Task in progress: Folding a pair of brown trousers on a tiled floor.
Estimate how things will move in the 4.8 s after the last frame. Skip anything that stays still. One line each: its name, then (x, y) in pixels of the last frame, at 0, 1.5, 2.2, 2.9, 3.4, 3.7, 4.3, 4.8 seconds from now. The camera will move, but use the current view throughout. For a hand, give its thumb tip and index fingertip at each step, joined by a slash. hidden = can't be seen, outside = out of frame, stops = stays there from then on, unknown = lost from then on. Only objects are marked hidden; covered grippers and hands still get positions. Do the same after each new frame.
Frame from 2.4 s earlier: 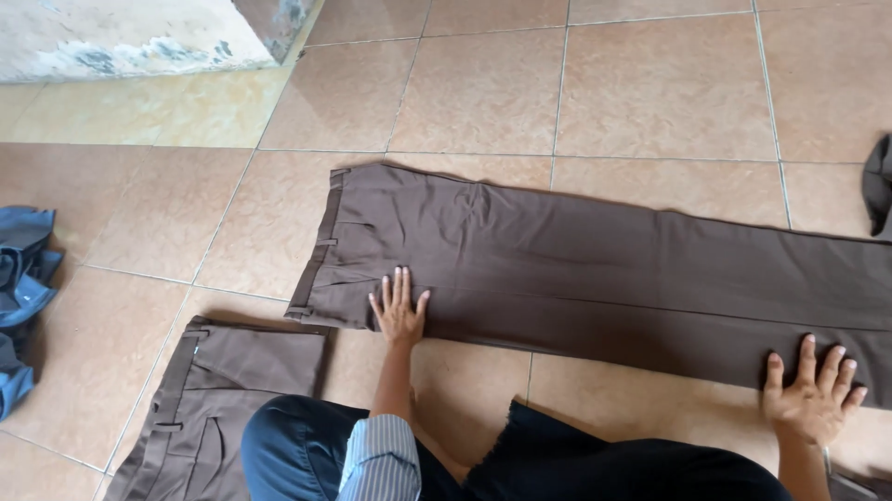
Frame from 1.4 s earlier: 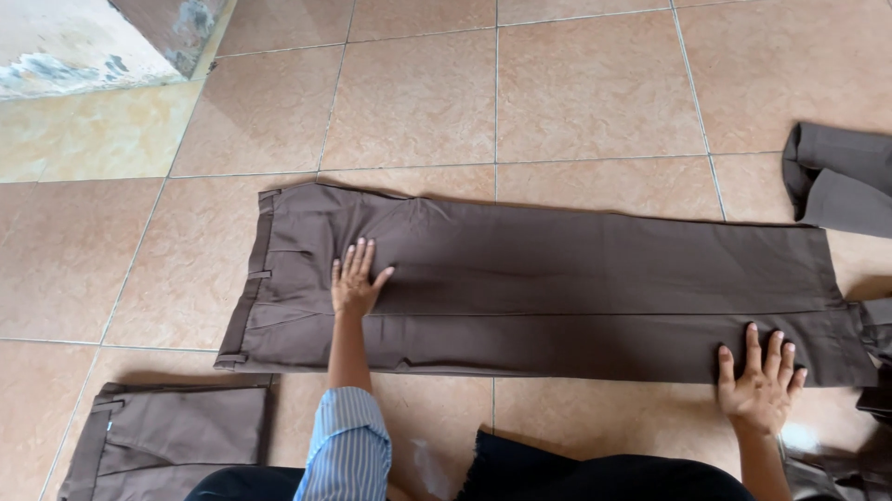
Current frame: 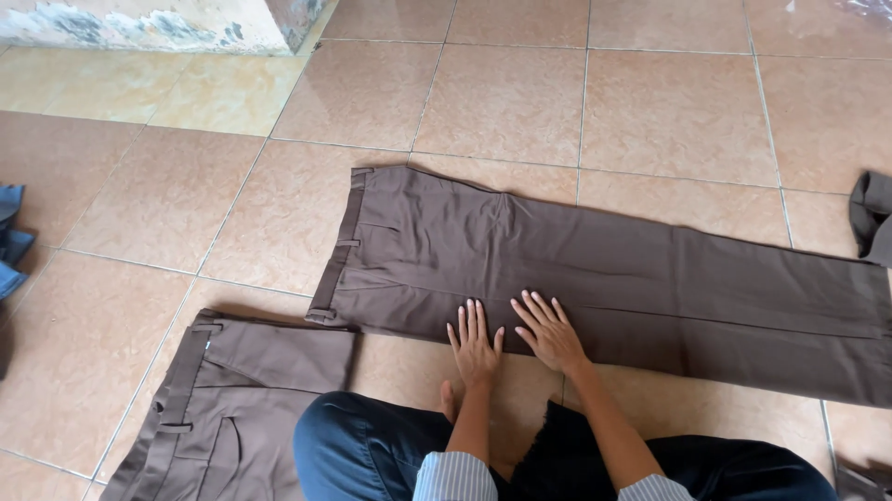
left hand: (503, 329)/(479, 304) (462, 334)/(459, 319) (358, 291)/(328, 304) (370, 274)/(366, 278) (402, 247)/(392, 242) (375, 231)/(372, 229) (349, 236)/(351, 238) (362, 282)/(314, 304)
right hand: (518, 328)/(511, 302) (488, 337)/(491, 336) (501, 346)/(495, 348) (462, 328)/(469, 319) (424, 224)/(436, 238) (391, 220)/(387, 188) (513, 321)/(499, 281) (483, 338)/(486, 306)

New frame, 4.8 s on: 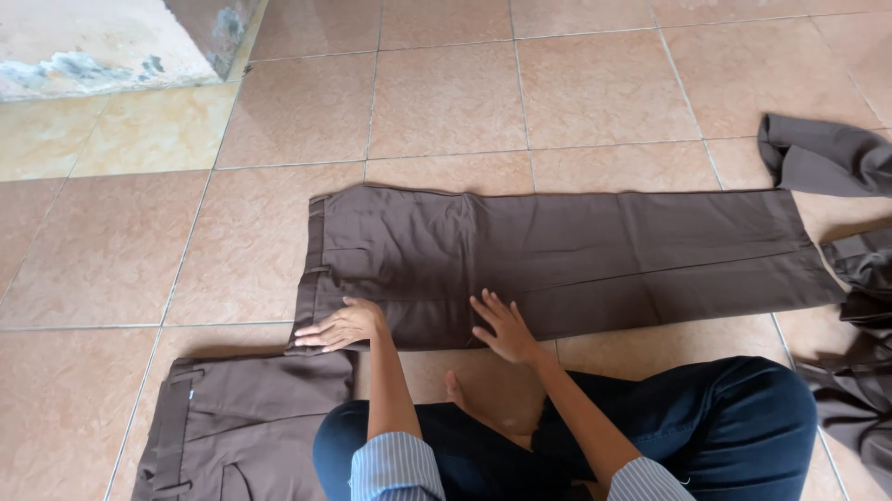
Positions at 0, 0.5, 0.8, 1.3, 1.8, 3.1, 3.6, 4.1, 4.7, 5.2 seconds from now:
brown trousers: (557, 264) (557, 264) (557, 264) (557, 264) (556, 256) (499, 267) (474, 268) (483, 266) (573, 258) (527, 253)
left hand: (343, 301)/(300, 331) (451, 287)/(419, 270) (450, 282)/(415, 268) (447, 281)/(412, 264) (549, 273)/(529, 245) (552, 242)/(531, 211) (489, 274)/(462, 274) (521, 281)/(508, 257) (624, 186)/(627, 185) (539, 196)/(516, 186)
right hand: (474, 330)/(470, 299) (541, 272)/(546, 248) (611, 254)/(615, 231) (795, 285)/(843, 286) (812, 278)/(816, 282) (565, 275)/(563, 267) (617, 254)/(634, 239) (631, 259)/(637, 257) (681, 200)/(686, 200) (608, 218)/(599, 193)

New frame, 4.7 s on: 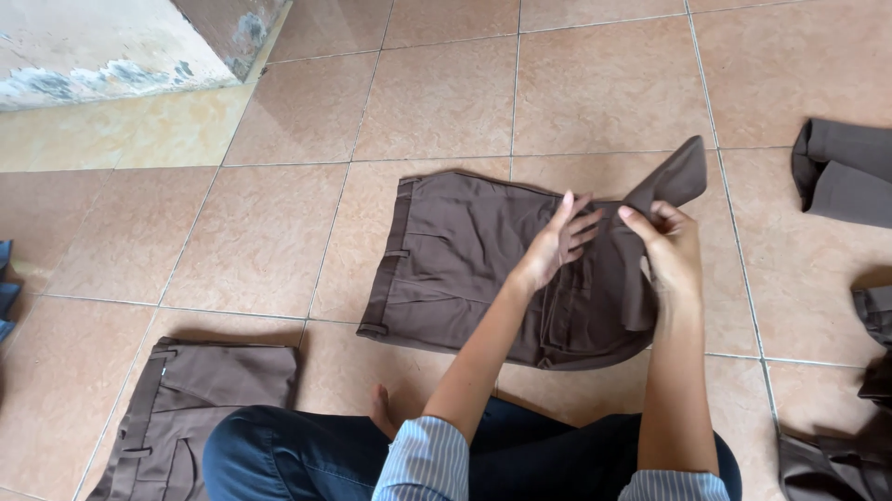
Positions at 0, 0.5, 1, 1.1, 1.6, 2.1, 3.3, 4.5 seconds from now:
brown trousers: (516, 267) (490, 257) (475, 267) (471, 267) (480, 272) (508, 237) (509, 293) (526, 307)
left hand: (565, 192)/(588, 190) (486, 200)/(474, 188) (400, 237)/(391, 229) (395, 256)/(383, 244) (413, 255)/(398, 243) (401, 215)/(390, 203) (508, 273)/(509, 244) (463, 291)/(450, 289)
right hand: (630, 210)/(638, 211) (547, 227)/(538, 199) (521, 270)/(532, 244) (530, 262)/(552, 235) (557, 252)/(566, 236) (626, 238)/(622, 240) (514, 277)/(509, 250) (585, 310)/(612, 300)

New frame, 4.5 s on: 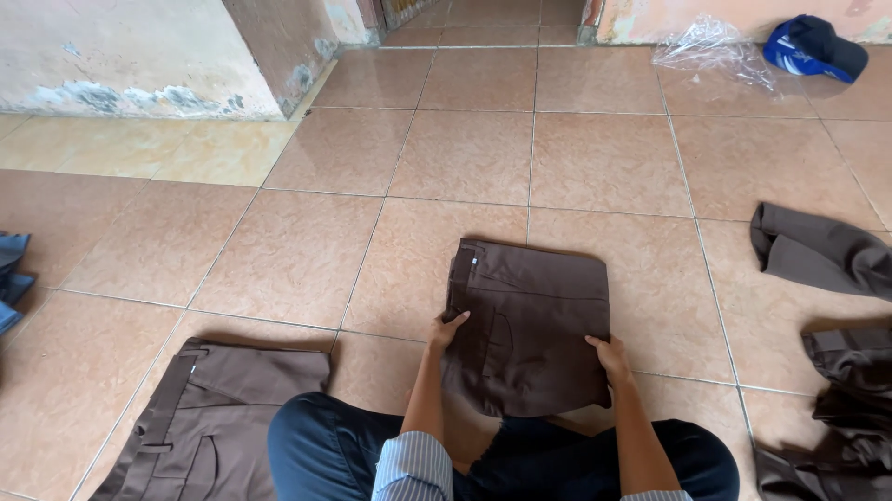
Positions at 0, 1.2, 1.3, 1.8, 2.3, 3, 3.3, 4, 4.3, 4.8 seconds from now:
brown trousers: (530, 327) (273, 323) (223, 341) (190, 434) (277, 395) stops
left hand: (475, 309)/(461, 308) (198, 309)/(200, 307) (146, 332)/(151, 330) (126, 418)/(126, 409) (190, 435)/(163, 424) (405, 333)/(397, 327) (490, 345)/(482, 336) (614, 394)/(615, 366) (609, 394)/(615, 362) (609, 404)/(617, 369)
right hand: (581, 333)/(601, 328) (352, 296)/(362, 279) (308, 313)/(316, 293) (263, 418)/(273, 396) (288, 418)/(307, 380) (445, 349)/(441, 336) (556, 339)/(551, 327) outside outside outside

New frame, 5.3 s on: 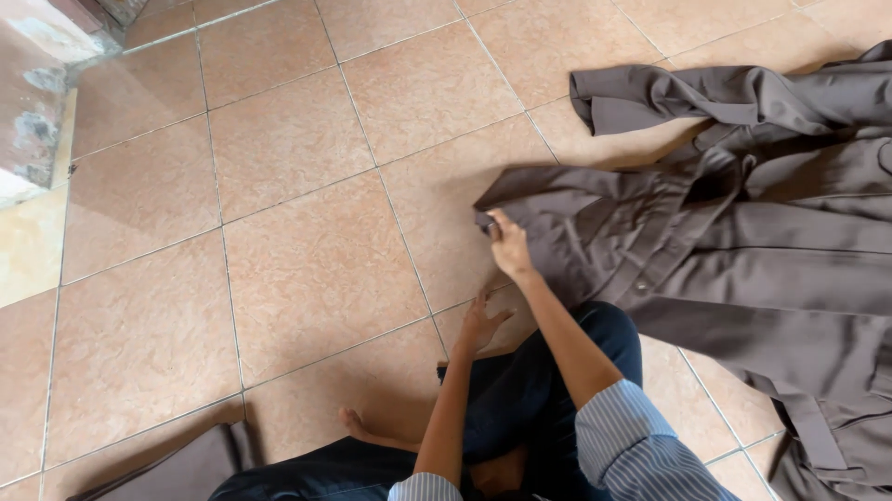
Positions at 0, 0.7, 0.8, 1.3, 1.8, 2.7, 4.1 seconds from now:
brown trousers: (669, 244) (489, 268) (488, 268) (486, 277) (486, 276) (483, 281) (476, 278)
left hand: (512, 309)/(490, 286) (424, 351)/(394, 300) (443, 362)/(450, 317) (381, 275)/(352, 270) (372, 266)/(338, 262) (380, 272)/(364, 275) (226, 338)/(229, 363)
right hand: (494, 228)/(486, 214) (503, 279)/(530, 272) (491, 280)/(515, 270) (500, 237)/(498, 213) (496, 259)/(492, 239) (479, 236)/(487, 225) (514, 330)/(511, 316)

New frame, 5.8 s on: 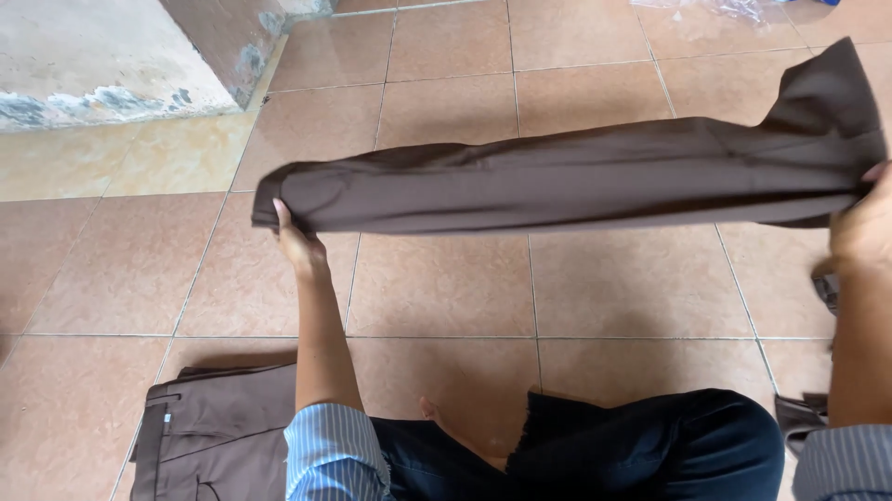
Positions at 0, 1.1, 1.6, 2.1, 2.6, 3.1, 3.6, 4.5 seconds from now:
brown trousers: (571, 174) (508, 267) (512, 266) (515, 267) (518, 264) (515, 267) (522, 270) (526, 264)
left hand: (276, 208)/(282, 203) (506, 326)/(483, 303) (505, 324)/(481, 301) (506, 324)/(483, 300) (506, 323)/(482, 299) (504, 326)/(480, 301) (501, 324)/(488, 302) (513, 328)/(514, 318)
right hand: (832, 224)/(843, 193) (735, 297)/(728, 306) (741, 241)/(748, 239) (781, 309)/(783, 316) (800, 268)/(808, 268) (783, 284)/(778, 278) (802, 310)/(812, 316) (825, 288)/(828, 287)

